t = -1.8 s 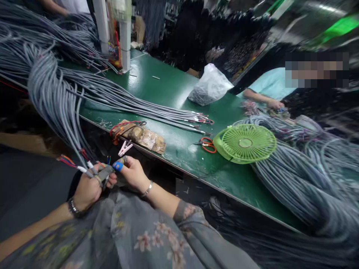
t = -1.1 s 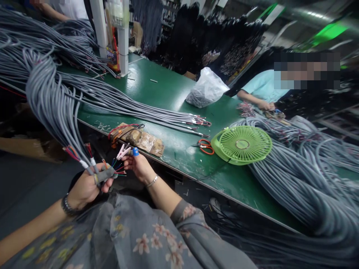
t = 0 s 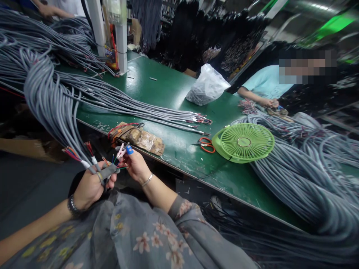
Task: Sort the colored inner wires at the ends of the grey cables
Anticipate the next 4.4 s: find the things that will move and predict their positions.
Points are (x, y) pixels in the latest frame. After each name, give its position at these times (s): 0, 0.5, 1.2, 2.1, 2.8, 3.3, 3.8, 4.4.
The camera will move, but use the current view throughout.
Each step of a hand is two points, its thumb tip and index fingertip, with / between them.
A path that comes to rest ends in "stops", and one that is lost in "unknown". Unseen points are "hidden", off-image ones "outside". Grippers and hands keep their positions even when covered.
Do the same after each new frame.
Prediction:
bunch of grey cables with colored wire ends: (94, 168) (94, 166) (92, 165) (96, 176) (93, 169) (93, 170) (97, 176) (93, 174)
left hand: (121, 168)/(113, 172) (121, 169)/(113, 172) (117, 164)/(111, 167) (124, 179)/(114, 182) (122, 168)/(113, 171) (121, 171)/(112, 174) (125, 178)/(115, 181) (120, 172)/(110, 177)
right hand: (121, 139)/(119, 153) (127, 134)/(119, 149) (121, 139)/(118, 149) (103, 169)/(116, 169) (123, 136)/(113, 147) (127, 137)/(119, 154) (108, 168)/(119, 169) (106, 167)/(119, 169)

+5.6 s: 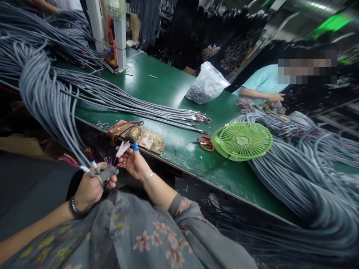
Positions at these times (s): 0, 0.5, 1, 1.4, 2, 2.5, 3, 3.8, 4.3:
left hand: (120, 170)/(110, 173) (118, 164)/(110, 165) (118, 169)/(108, 172) (124, 177)/(114, 180) (122, 172)/(111, 176) (117, 170)/(108, 172) (122, 165)/(115, 167) stops
right hand: (127, 135)/(118, 150) (121, 136)/(117, 147) (116, 144)/(115, 158) (108, 171)/(115, 168) (108, 167)/(117, 166) (120, 148)/(122, 160) (122, 136)/(116, 147) (120, 140)/(121, 151) (126, 133)/(116, 146)

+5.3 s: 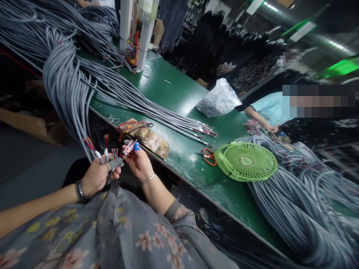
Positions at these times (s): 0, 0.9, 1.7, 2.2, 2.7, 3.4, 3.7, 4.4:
bunch of grey cables with colored wire ends: (102, 158) (100, 160) (98, 164) (110, 177) (104, 180) (79, 173) (78, 172) (100, 169)
right hand: (131, 137)/(126, 144) (131, 136)/(128, 146) (133, 146)/(134, 156) (134, 168)/(136, 173) (114, 176)/(118, 176) (145, 160)/(142, 159) (122, 170)/(125, 168) (111, 168)/(121, 165)

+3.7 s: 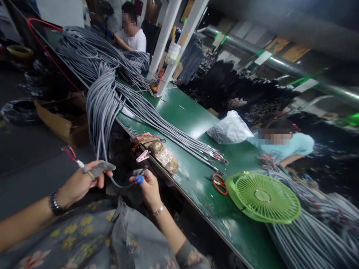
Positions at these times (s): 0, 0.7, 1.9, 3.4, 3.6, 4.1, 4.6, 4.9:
bunch of grey cables with colored wire ends: (95, 168) (113, 171) (112, 170) (109, 165) (109, 165) (110, 169) (108, 165) (108, 164)
left hand: (112, 167)/(110, 174) (134, 177)/(133, 172) unknown
right hand: (132, 176)/(134, 175) (122, 172)/(130, 172) (118, 170)/(130, 175) (122, 163)/(127, 171) (122, 166)/(128, 173) (121, 164)/(128, 172) (120, 166)/(127, 173) (119, 169)/(127, 176)

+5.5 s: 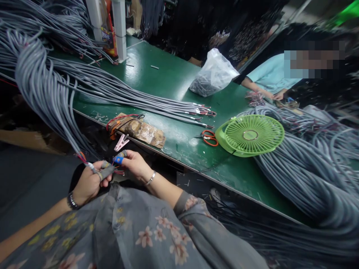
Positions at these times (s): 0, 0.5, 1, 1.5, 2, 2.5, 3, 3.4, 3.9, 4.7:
bunch of grey cables with colored wire ends: (93, 169) (93, 168) (89, 164) (91, 152) (93, 153) (90, 160) (93, 158) (91, 161) (93, 159) (93, 158)
left hand: (121, 167)/(110, 174) (120, 169)/(110, 175) (117, 167)/(107, 171) (116, 161)/(111, 163) (117, 161)/(111, 164) (121, 163)/(110, 167) (121, 161)/(111, 165) (120, 163)/(110, 168) (120, 162)/(110, 166) (118, 162)/(109, 163)
right hand: (104, 159)/(118, 160) (103, 159)/(117, 160) (124, 135)/(125, 149) (120, 129)/(116, 144) (126, 126)/(116, 143) (120, 132)/(117, 145) (121, 128)/(116, 142) (120, 132)/(116, 142) (123, 129)/(118, 142) (121, 131)/(117, 141)

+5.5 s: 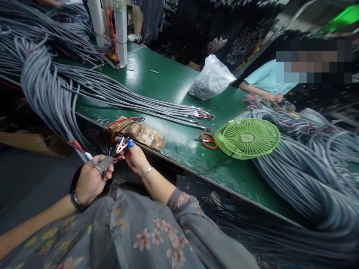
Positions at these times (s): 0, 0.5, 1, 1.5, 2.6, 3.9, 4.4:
bunch of grey cables with colored wire ends: (91, 159) (92, 160) (102, 173) (101, 167) (91, 168) stops
left hand: (115, 160)/(108, 163) (115, 162)/(107, 164) (122, 175)/(115, 178) (123, 170)/(115, 171) (113, 170)/(107, 172) (114, 170)/(107, 175) (112, 168)/(106, 172)
right hand: (122, 132)/(117, 144) (123, 130)/(118, 144) (104, 168)/(116, 164) (116, 160)/(123, 163) (97, 164)/(112, 162) (98, 167)/(112, 165) (100, 166)/(115, 167)

